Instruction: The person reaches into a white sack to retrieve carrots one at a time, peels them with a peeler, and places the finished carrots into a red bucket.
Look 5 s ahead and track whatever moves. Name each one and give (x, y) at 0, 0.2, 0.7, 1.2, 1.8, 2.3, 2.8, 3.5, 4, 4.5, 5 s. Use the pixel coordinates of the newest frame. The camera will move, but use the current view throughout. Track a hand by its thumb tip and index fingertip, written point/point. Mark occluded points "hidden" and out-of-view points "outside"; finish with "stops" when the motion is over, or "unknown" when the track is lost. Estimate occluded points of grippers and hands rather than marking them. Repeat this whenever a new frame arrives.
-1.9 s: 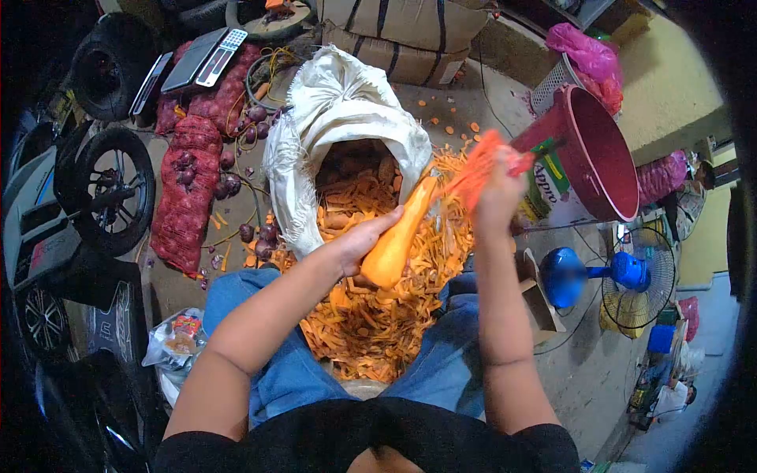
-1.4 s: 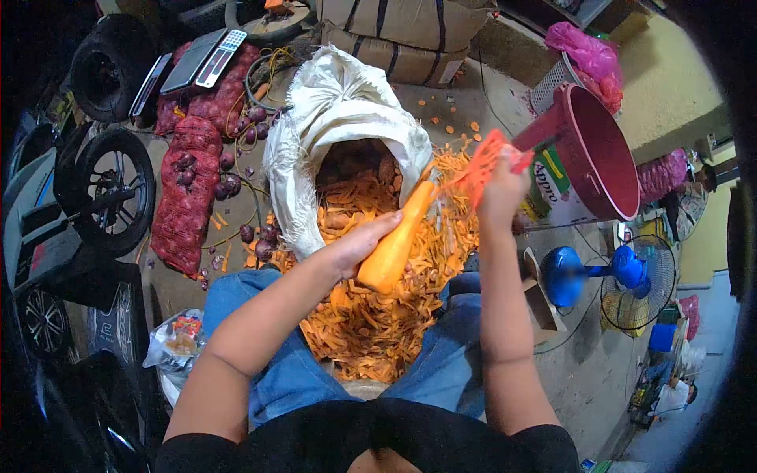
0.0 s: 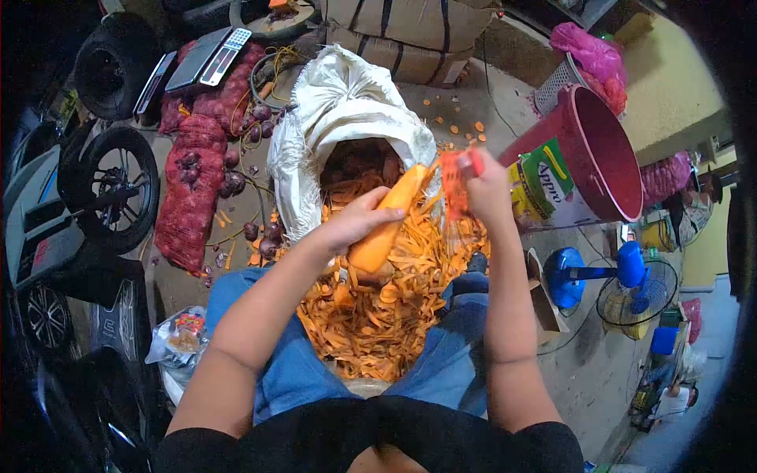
orange carrot: (387, 222) (379, 204) (411, 240) (410, 232) (454, 226) (436, 220) (432, 222) (396, 187) (402, 191) (432, 249) (382, 235)
orange plastic peeler: (453, 187) (434, 220) (430, 204) (393, 286) (478, 182) (455, 183) (447, 182) (433, 233) (430, 237) (429, 212) (470, 215)
red-handled knife: (475, 162) (428, 183) (441, 186) (471, 180) (514, 171) (485, 169) (472, 172) (438, 198) (436, 199) (436, 200) (482, 186)
left hand: (403, 210)/(404, 208) (395, 209)/(385, 196) (407, 264)/(416, 226) (433, 247)/(428, 223) (413, 251)/(418, 211) (411, 223)/(418, 231) (417, 255)/(420, 230) (393, 215)/(380, 192) (392, 217)/(383, 195) (417, 271)/(428, 240) (370, 254)/(366, 236)
right hand: (464, 161)/(467, 155) (441, 199)/(444, 192) (439, 198)/(440, 196) (375, 246)/(378, 215) (489, 176)/(476, 183) (466, 178)/(457, 182) (456, 174)/(446, 181) (435, 209)/(439, 207) (434, 207)/(440, 206) (422, 213)/(429, 218) (475, 196)/(480, 196)

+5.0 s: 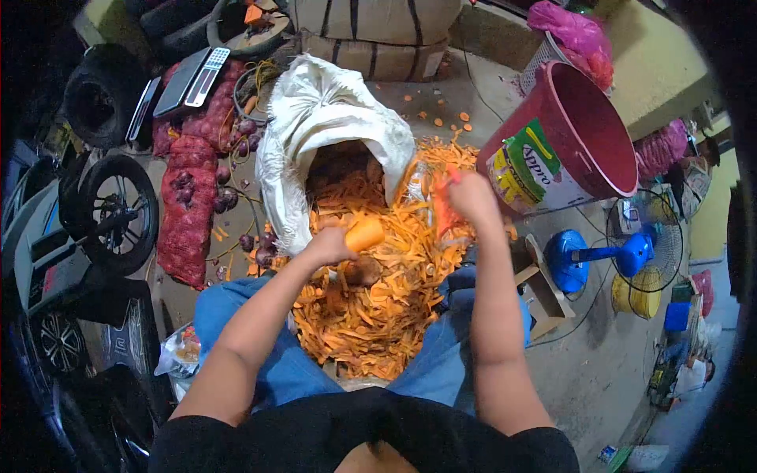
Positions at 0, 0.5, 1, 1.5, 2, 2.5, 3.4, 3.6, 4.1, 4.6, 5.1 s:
orange carrot: (363, 235) (621, 133) hidden hidden hidden hidden hidden hidden hidden hidden hidden
orange carrot: hidden hidden hidden hidden hidden hidden (353, 175) (355, 198) (351, 215) (363, 223) (359, 222)
orange plastic peeler: (445, 207) (580, 193) (526, 172) (481, 163) (476, 172) (472, 176) (466, 167) (427, 170) (377, 190) (367, 202) (400, 174)
red-handled knife: (454, 176) (624, 198) (571, 155) (521, 132) (510, 141) (508, 145) (505, 147) (476, 142) (414, 158) (404, 162) (441, 148)
left hand: (352, 254)/(348, 237) (624, 113)/(641, 91) (330, 199)/(332, 192) (325, 202)/(327, 196) (357, 176)/(357, 163) (378, 167)/(377, 159) (346, 151)/(367, 166) (347, 168)/(371, 183) (341, 195)/(368, 198) (345, 200)/(372, 204) (353, 196)/(375, 203)
right hand: (447, 187)/(454, 187) (602, 180)/(592, 178) (543, 151)/(538, 151) (495, 136)/(490, 141) (485, 144)/(483, 145) (485, 148)/(480, 150) (483, 142)/(477, 146) (449, 139)/(440, 143) (392, 157)/(387, 169) (383, 167)/(380, 177) (416, 145)/(409, 159)

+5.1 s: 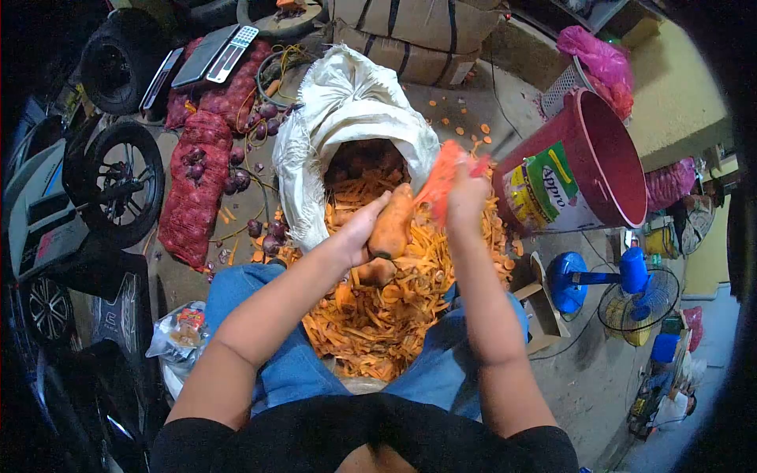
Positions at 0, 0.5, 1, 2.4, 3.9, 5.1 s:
orange carrot: (393, 223) (396, 230) (409, 244) (405, 236) (402, 233) (398, 221)
orange plastic peeler: (440, 181) (475, 170) (481, 176) (446, 178) (479, 175) (470, 171)
red-handled knife: (484, 162) (518, 162) (518, 171) (483, 170) (518, 168) (515, 162)
left hand: (390, 196)/(411, 207) (399, 198)/(415, 213) (412, 214)/(428, 233) (404, 204)/(420, 225) (405, 201)/(422, 218) (399, 189)/(415, 205)
right hand: (461, 155)/(450, 167) (496, 156)/(486, 163) (499, 162)/(491, 174) (470, 158)/(463, 168) (498, 159)/(490, 169) (495, 152)/(482, 157)

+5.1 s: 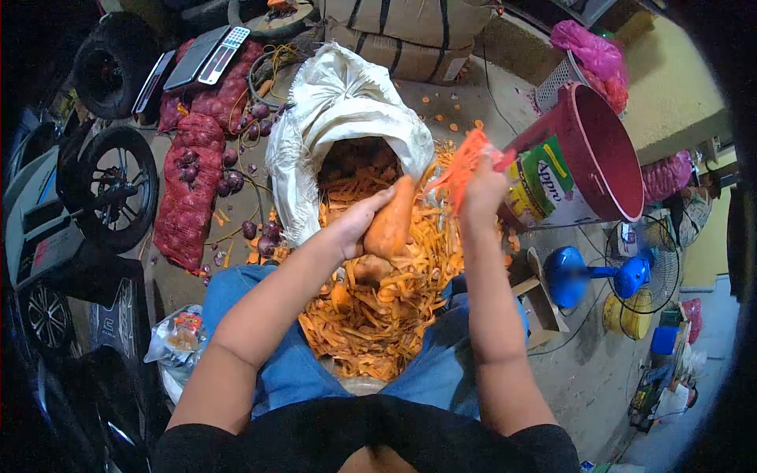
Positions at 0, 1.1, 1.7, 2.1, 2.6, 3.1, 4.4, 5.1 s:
orange carrot: (392, 220) (395, 219) (395, 213) (407, 231) (410, 238) (405, 233) (390, 211) (385, 202)
orange plastic peeler: (464, 167) (460, 169) (441, 173) (491, 165) (484, 166) (468, 166) (442, 174) (446, 173)
red-handled knife: (510, 157) (507, 156) (497, 157) (534, 163) (526, 162) (509, 162) (492, 163) (496, 161)
left hand: (391, 187)/(408, 203) (396, 192)/(414, 204) (396, 184)/(416, 201) (410, 201)/(426, 221) (411, 207)/(424, 229) (405, 202)/(422, 224) (390, 181)/(409, 196) (375, 176)/(403, 184)
right hand: (489, 148)/(476, 153) (490, 147)/(474, 153) (470, 147)/(459, 158) (512, 151)/(502, 158) (501, 153)/(492, 161) (495, 150)/(486, 159) (474, 149)/(465, 158) (471, 149)/(456, 155)

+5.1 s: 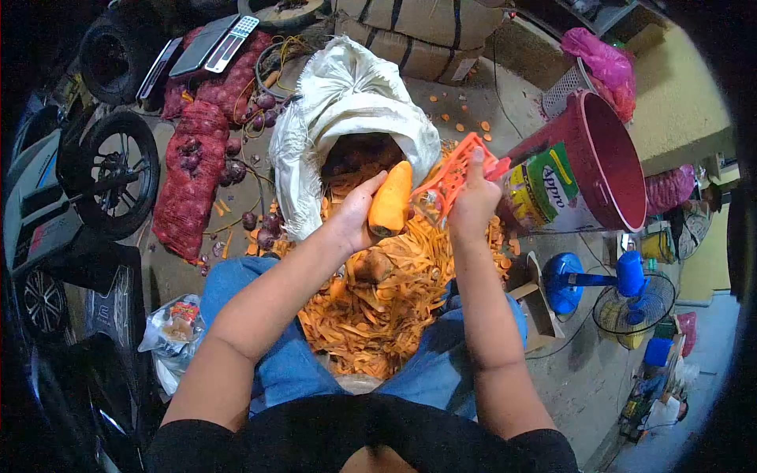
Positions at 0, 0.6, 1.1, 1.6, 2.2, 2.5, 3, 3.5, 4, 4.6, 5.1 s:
orange carrot: (392, 200) (410, 230) (390, 220) (397, 212) (398, 220) (393, 208) (389, 183) (403, 208) (395, 189) (397, 182) (401, 195)
orange plastic peeler: (455, 174) (450, 172) (406, 194) (445, 178) (472, 166) (461, 167) (426, 220) (417, 244) (421, 224) (416, 233) (419, 235)
red-handled knife: (506, 164) (495, 163) (455, 169) (503, 160) (521, 158) (508, 158) (426, 182) (435, 171) (443, 161) (418, 190) (430, 198)
left hand: (383, 173)/(410, 183) (412, 199)/(428, 217) (389, 181)/(412, 191) (400, 182)/(419, 199) (398, 189)/(418, 210) (396, 179)/(412, 196) (403, 204)/(396, 181) (415, 236)/(423, 200) (385, 210)/(387, 172) (394, 203)/(392, 165) (397, 220)/(403, 180)
right hand: (482, 151)/(466, 156) (477, 154)/(471, 163) (432, 163)/(427, 165) (476, 151)/(464, 155) (493, 149)/(484, 156) (486, 147)/(475, 151) (429, 199)/(432, 192) (409, 212)/(404, 208) (418, 177)/(410, 174) (422, 209)/(427, 205) (426, 208)/(430, 205)

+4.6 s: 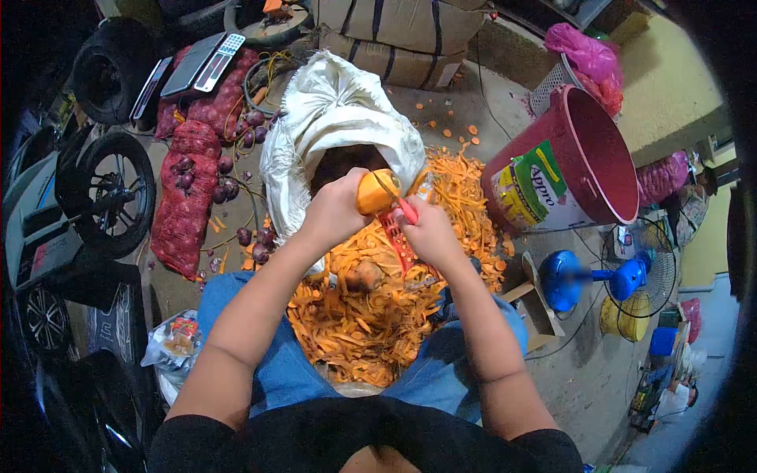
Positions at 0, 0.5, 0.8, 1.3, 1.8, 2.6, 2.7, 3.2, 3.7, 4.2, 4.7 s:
orange carrot: (375, 193) (379, 205) (407, 266) (380, 223) (511, 217) hidden hidden hidden hidden hidden hidden
orange carrot: hidden hidden hidden hidden hidden hidden hidden hidden hidden (370, 188) (369, 233)
orange plastic peeler: (397, 241) (402, 243) (403, 220) (429, 208) (574, 212) (520, 193) (510, 191) (482, 191) (472, 196) (475, 191) (424, 217)
red-handled knife: (397, 199) (410, 207) (414, 204) (449, 180) (617, 207) (568, 173) (557, 168) (526, 163) (516, 166) (519, 170) (478, 190)
left hand: (373, 213)/(369, 177) (376, 230)/(380, 191) (389, 266)/(412, 235) (372, 235)/(381, 207) (497, 211)/(512, 199) (330, 236)/(325, 233) (330, 228)/(326, 226) (381, 170)/(375, 160) (378, 165)/(380, 175) (364, 174)/(386, 194) (362, 209)/(390, 226)
right hand: (402, 218)/(407, 213) (407, 216)/(411, 213) (404, 216)/(402, 217) (433, 183)/(429, 187) (595, 190)/(589, 184) (542, 169)/(535, 168) (528, 164)/(522, 165) (498, 162)/(493, 165) (487, 166)/(484, 168) (496, 165)/(489, 169) (448, 186)/(435, 185)

